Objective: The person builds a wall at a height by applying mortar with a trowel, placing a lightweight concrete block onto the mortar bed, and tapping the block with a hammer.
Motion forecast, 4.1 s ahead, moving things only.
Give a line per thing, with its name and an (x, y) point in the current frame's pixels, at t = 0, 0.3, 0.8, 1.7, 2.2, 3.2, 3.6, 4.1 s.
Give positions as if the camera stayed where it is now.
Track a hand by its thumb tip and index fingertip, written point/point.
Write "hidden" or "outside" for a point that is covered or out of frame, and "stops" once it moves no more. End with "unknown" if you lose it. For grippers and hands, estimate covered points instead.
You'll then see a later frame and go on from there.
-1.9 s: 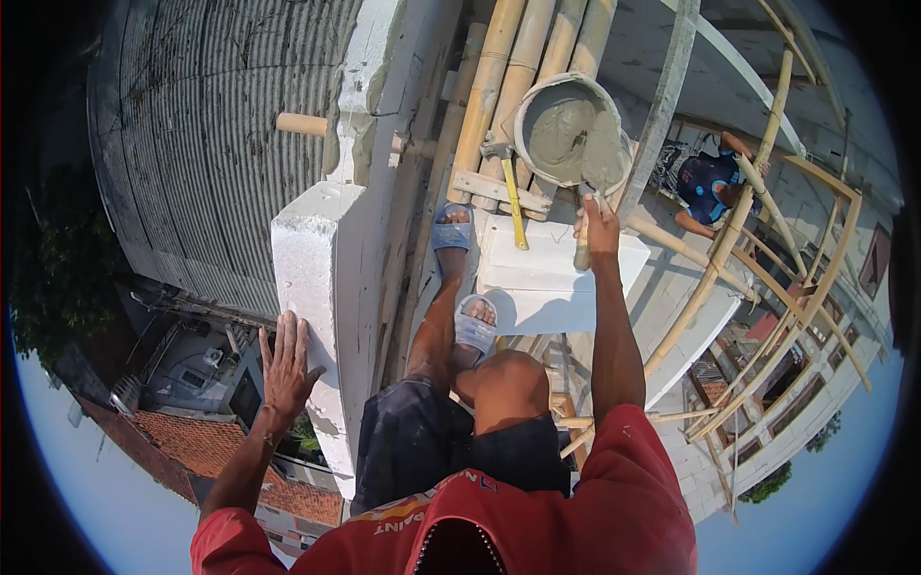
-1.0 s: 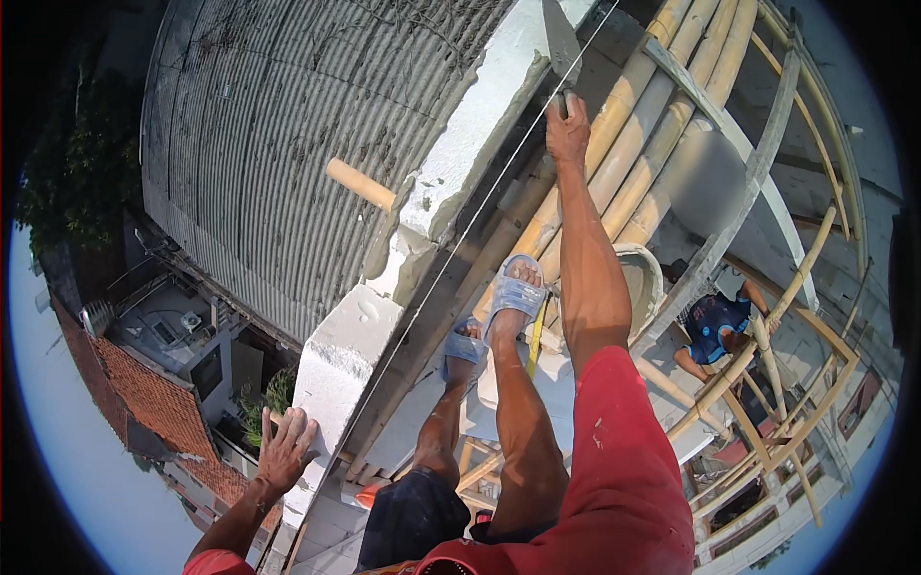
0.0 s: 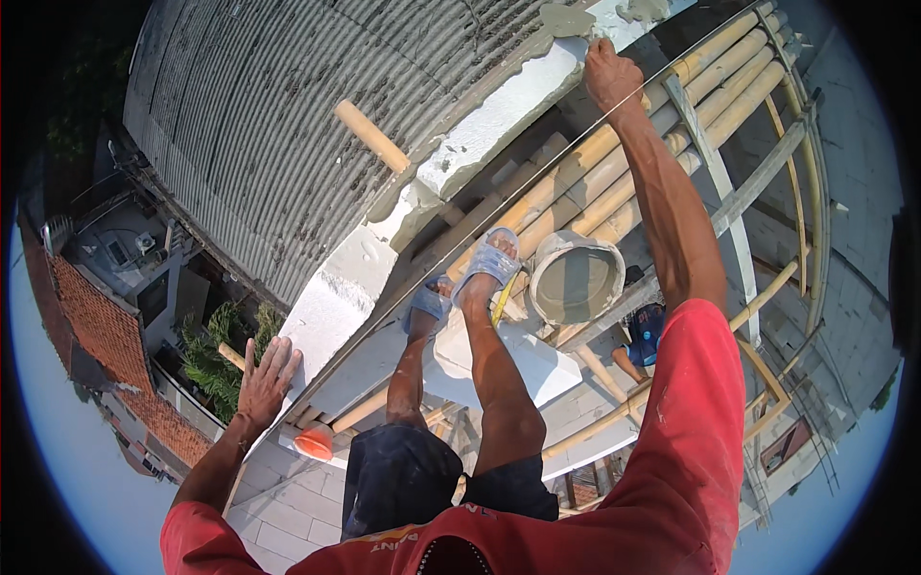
mortar trowel with wooden handle: (578, 26) (630, 60) (580, 46) (588, 325) (569, 336) (614, 31) (632, 225) (579, 293)
left hand: (282, 380)/(295, 352) (280, 384)/(292, 355) (278, 385)/(293, 358) (277, 388)/(280, 349) (276, 384)/(278, 342) (282, 380)/(294, 351) (280, 384)/(288, 350) (280, 381)/(286, 338)
right hand: (598, 65)/(601, 52) (630, 67)/(623, 80) (593, 39)/(582, 55) (592, 344)/(580, 353) (568, 356)/(550, 356) (633, 85)/(634, 63) (610, 261)/(610, 255) (567, 307)/(573, 309)

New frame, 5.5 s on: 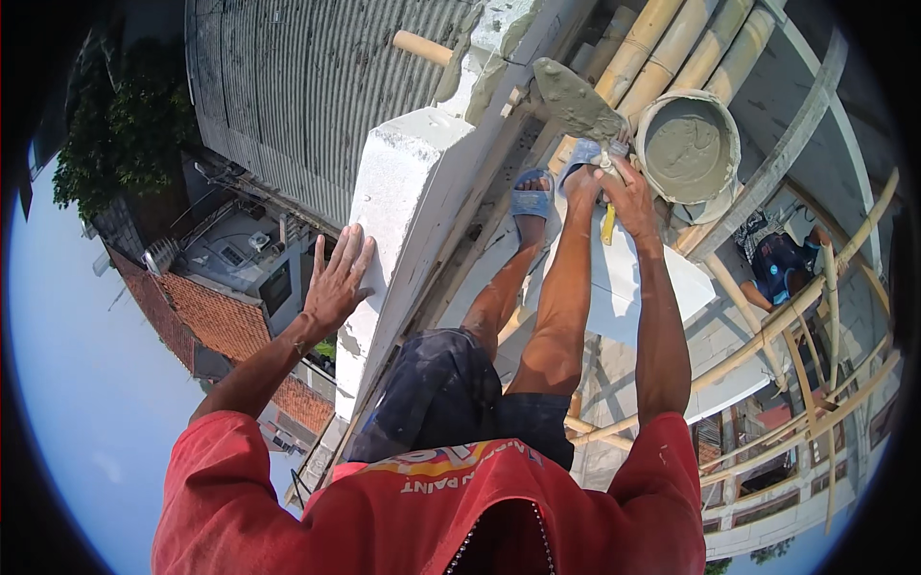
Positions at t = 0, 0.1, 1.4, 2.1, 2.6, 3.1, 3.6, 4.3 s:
mortar trowel with wooden handle: (593, 122) (528, 111) (700, 188) (584, 147) (584, 183) (673, 172) (665, 60) (622, 42)
right hand: (599, 174)/(601, 162) (546, 163)/(555, 146) (687, 207)/(695, 209) (588, 199)/(586, 188) (601, 239)/(610, 217) (672, 185)/(670, 199) (674, 75)/(656, 62) (608, 56)/(612, 50)

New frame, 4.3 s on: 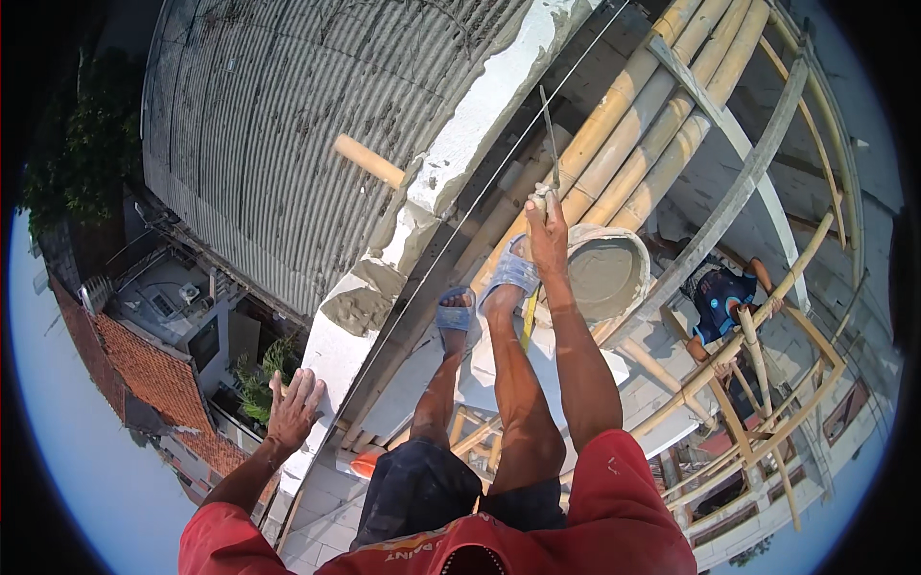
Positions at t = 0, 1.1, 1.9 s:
mortar trowel with wooden handle: (553, 161) (535, 348) (571, 259)
left hand: (317, 417)/(319, 384) (317, 406)/(319, 367) (304, 395)/(306, 356)
right hand: (535, 204)/(541, 191) (518, 400)/(522, 388) (566, 417)/(561, 414)

